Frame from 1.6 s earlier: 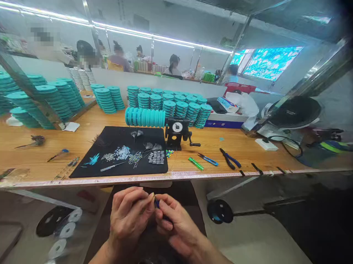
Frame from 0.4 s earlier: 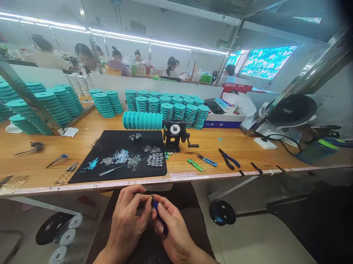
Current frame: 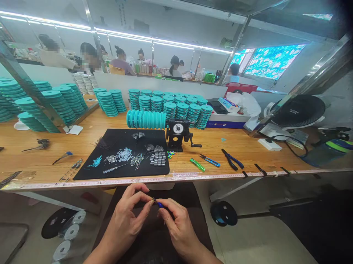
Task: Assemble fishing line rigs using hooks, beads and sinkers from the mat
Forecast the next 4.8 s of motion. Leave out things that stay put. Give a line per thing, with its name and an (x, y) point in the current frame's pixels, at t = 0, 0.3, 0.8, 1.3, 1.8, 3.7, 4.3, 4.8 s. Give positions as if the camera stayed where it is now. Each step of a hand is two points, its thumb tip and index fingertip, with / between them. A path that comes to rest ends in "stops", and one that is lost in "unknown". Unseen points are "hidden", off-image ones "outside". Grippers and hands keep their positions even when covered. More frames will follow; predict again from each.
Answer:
blue-handled pick tool: (162, 206) (161, 206) (161, 207) (163, 206) (169, 207) (168, 216) (216, 166) (210, 168)
thin fishing line rig: (154, 200) (154, 203) (154, 204) (155, 200) (154, 198) (159, 205) stops
left hand: (150, 201)/(151, 206) (152, 201)/(152, 209) (153, 203)/(153, 210) (153, 200)/(153, 206) (154, 200)/(159, 192) (159, 206)/(164, 198) unknown
right hand: (160, 209)/(154, 203) (163, 211)/(156, 204) (164, 211)/(156, 206) (165, 208)/(156, 208) (169, 210)/(162, 203) (172, 215)/(162, 214) (209, 165)/(205, 163) (228, 158)/(230, 160)

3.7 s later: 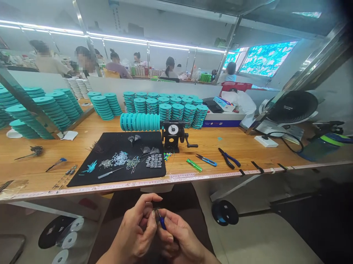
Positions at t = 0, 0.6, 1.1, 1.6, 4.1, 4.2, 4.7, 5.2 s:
blue-handled pick tool: (161, 219) (212, 165) (204, 168) stops
dark-handled pliers: (228, 158) (228, 158) (225, 155) (177, 215) (227, 157) stops
green lighter: (194, 165) (194, 165) (194, 165) (194, 165) (189, 160) (189, 165) (173, 207) (164, 207)
right hand: (167, 218)/(157, 217) (205, 165)/(202, 163) (225, 156)/(227, 159) (178, 222)/(184, 229) (189, 161)/(190, 159) (186, 168)/(186, 165) (161, 209)/(164, 214) (164, 207)/(162, 219)

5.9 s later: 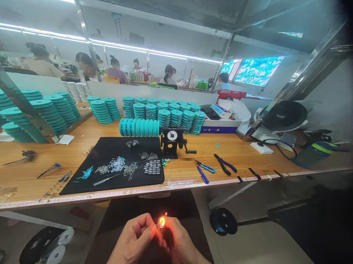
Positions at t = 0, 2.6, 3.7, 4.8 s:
thin fishing line rig: (157, 226) (156, 215) stops
left hand: (160, 223)/(156, 239) (161, 216)/(158, 229) (158, 214)/(156, 231) (155, 213)/(155, 224)

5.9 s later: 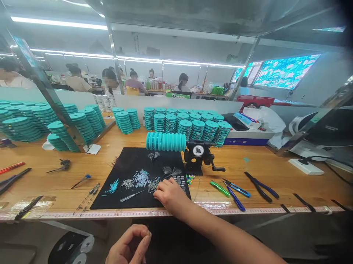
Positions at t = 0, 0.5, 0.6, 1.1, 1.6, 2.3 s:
thin fishing line rig: (166, 228) (154, 208) (161, 202) (174, 178) (174, 165) (165, 129)
right hand: (156, 196)/(157, 199) (165, 185)/(165, 189) (165, 180)/(168, 185) (174, 170)/(175, 170) (179, 160)/(172, 163) (169, 128)/(167, 130)

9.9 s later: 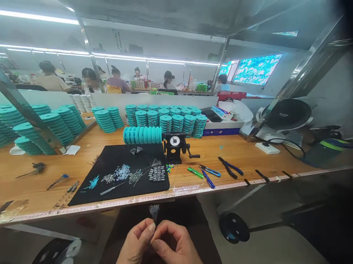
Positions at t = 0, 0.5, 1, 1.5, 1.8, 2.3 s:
bundle of dark line stoppers on wires: (154, 212) (151, 215) (155, 230) (153, 235) (153, 236) (158, 243)
left hand: (154, 223)/(151, 235) (155, 217)/(157, 216) (165, 230)/(165, 241) (165, 234)/(162, 249) (166, 233)/(163, 247) (175, 249)/(167, 255)
right hand: (153, 243)/(154, 247) (167, 236)/(163, 241) (171, 222)/(169, 226) (169, 227)/(167, 232) (169, 230)/(167, 234) (171, 235)/(172, 243)

